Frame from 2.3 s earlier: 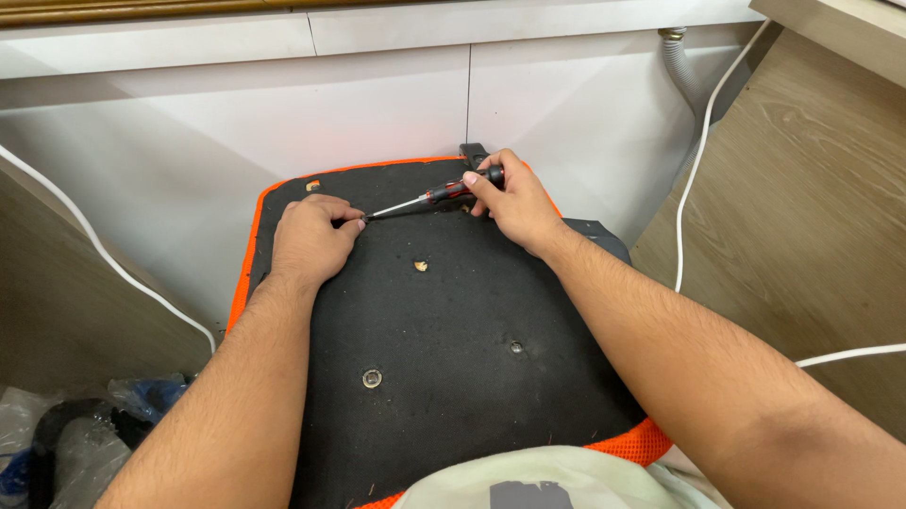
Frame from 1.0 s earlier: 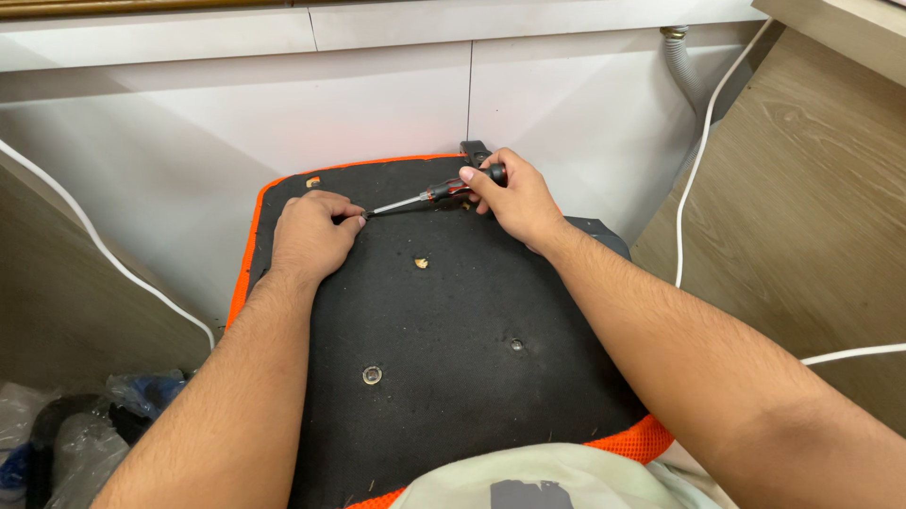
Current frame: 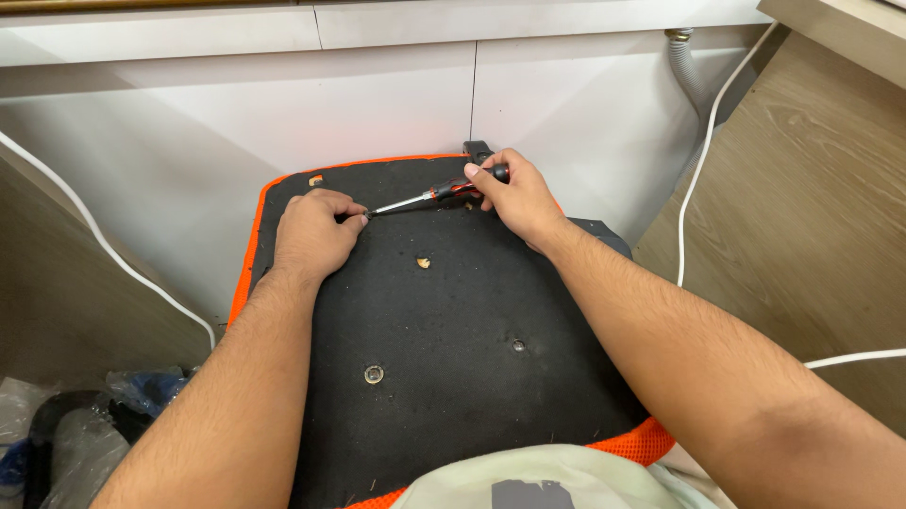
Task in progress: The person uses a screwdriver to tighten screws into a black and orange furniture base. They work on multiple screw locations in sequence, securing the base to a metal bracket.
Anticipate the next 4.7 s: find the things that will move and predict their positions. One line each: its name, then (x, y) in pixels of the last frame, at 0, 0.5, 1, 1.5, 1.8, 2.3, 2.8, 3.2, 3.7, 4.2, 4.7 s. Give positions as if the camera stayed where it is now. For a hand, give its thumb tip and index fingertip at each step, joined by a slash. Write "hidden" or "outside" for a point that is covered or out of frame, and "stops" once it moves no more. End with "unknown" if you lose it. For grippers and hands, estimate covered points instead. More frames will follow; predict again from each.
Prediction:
red and black screwdriver: (440, 191) (439, 190) (440, 193) (425, 172) stops
right hand: (468, 171)/(481, 177) (468, 173)/(474, 169) (468, 172)/(480, 180) (432, 154)/(444, 121) (441, 161)/(450, 131) (431, 151)/(447, 135) (417, 151)/(423, 110) (433, 154)/(443, 125) (427, 157)/(428, 118) (419, 151)/(431, 108) (438, 159)/(450, 141)

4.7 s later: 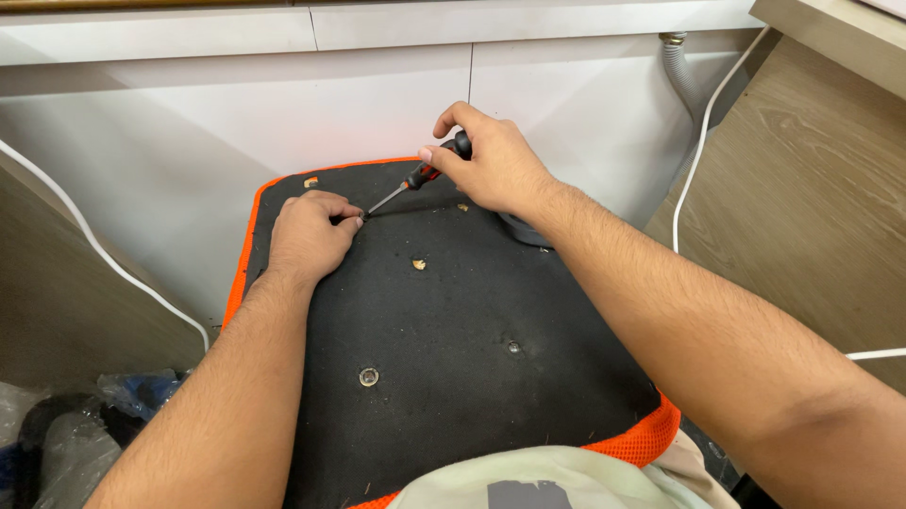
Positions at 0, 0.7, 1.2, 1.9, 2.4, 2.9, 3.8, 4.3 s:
right hand: (438, 161)/(450, 143) (423, 156)/(424, 114) (427, 155)/(443, 128) (426, 168)/(423, 123) (439, 161)/(454, 134) (436, 165)/(444, 128) (433, 160)/(437, 125) (438, 166)/(453, 146)

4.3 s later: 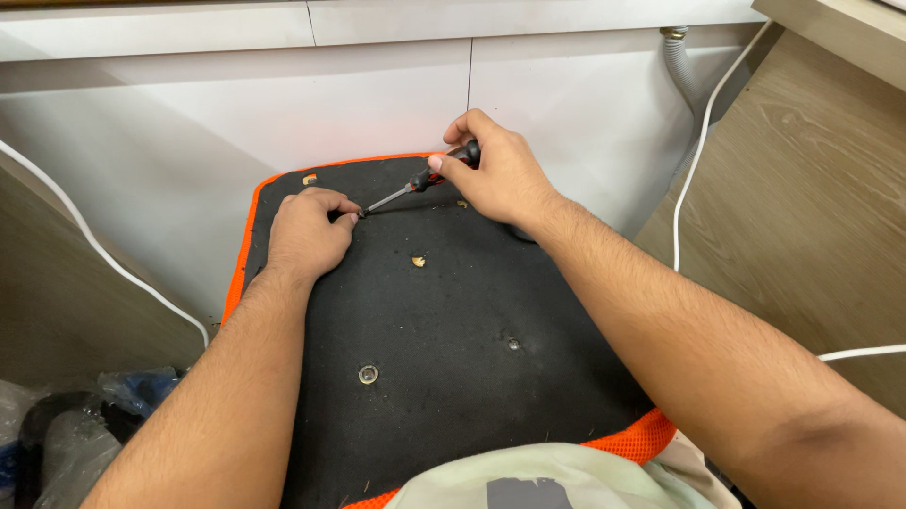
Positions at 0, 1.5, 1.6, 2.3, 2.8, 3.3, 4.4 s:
red and black screwdriver: (423, 180) (430, 205) (435, 203) (438, 198) (424, 198) (419, 200) (393, 196)
right hand: (435, 162)/(450, 142) (461, 191)/(469, 181) (469, 185)/(478, 180) (473, 183)/(481, 175) (442, 189)/(451, 161) (431, 196)/(449, 167) (396, 189)/(423, 172)

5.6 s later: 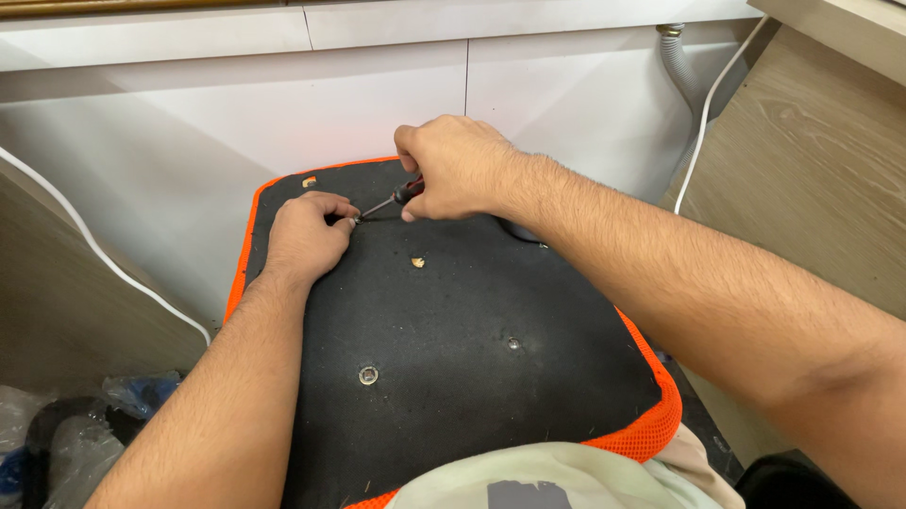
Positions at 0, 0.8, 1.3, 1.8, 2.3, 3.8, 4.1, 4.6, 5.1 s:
red and black screwdriver: (403, 194) (406, 190) (406, 190) (408, 195) (411, 196) (391, 192) (391, 191) (391, 187) (431, 200)
right hand: (407, 214)/(421, 171) (408, 209)/(427, 170) (406, 206)/(430, 176) (401, 194)/(443, 185) (411, 213)/(438, 185) (390, 173)/(408, 160) (392, 178)/(409, 157) (393, 178)/(398, 132) (451, 185)/(469, 168)

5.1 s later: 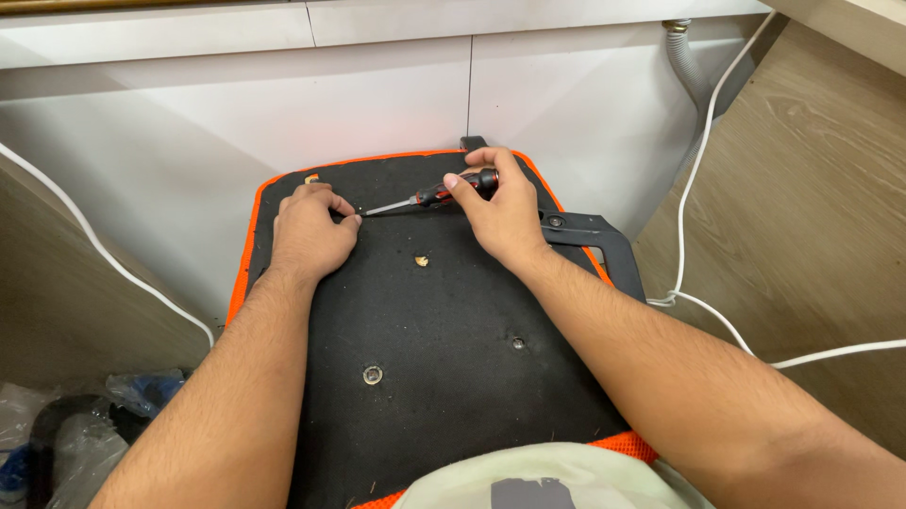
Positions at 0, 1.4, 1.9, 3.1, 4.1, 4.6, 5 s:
red and black screwdriver: (429, 195) (428, 213) stops
left hand: (356, 221)/(350, 218) (364, 214)/(356, 216) (358, 220)/(343, 191) (366, 215)/(346, 195) (372, 213)/(356, 208) (368, 216)/(359, 204) (365, 221)/(367, 215)
right hand: (449, 180)/(467, 162) (448, 207)/(471, 165) (450, 211)/(464, 179) (449, 205)/(453, 197) (447, 207)/(452, 199) (456, 189)/(456, 194) (456, 190)/(458, 197)

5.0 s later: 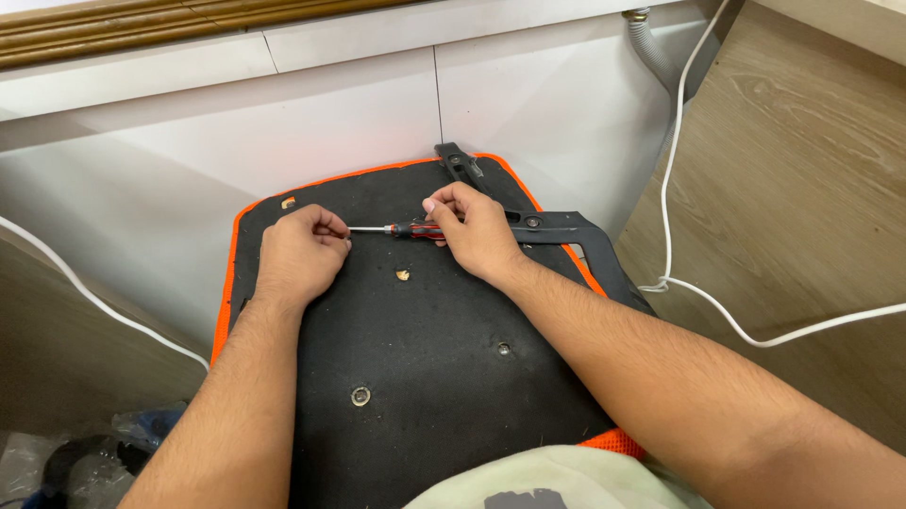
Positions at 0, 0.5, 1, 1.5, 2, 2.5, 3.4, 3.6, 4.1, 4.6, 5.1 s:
red and black screwdriver: (406, 230) (406, 230) (406, 230) (405, 231) (409, 216) (410, 212) (414, 210) (414, 210) (405, 208) (380, 188) (372, 190)
left hand: (341, 243)/(342, 237) (339, 234)/(328, 227) (342, 233)/(338, 223) (340, 228)/(340, 224) (333, 225)/(321, 226) (330, 231)/(332, 240) (347, 241)/(333, 246) (343, 241)/(333, 242) (334, 241)/(333, 235) stops
right hand: (427, 203)/(431, 209) (429, 202)/(429, 211) (430, 202)/(429, 206) (414, 223)/(429, 203) (422, 212)/(438, 188) (429, 202)/(441, 187) (437, 194)/(445, 185) (437, 194)/(446, 185) (425, 202)/(431, 164) (384, 166)/(398, 143) (373, 178)/(385, 141)

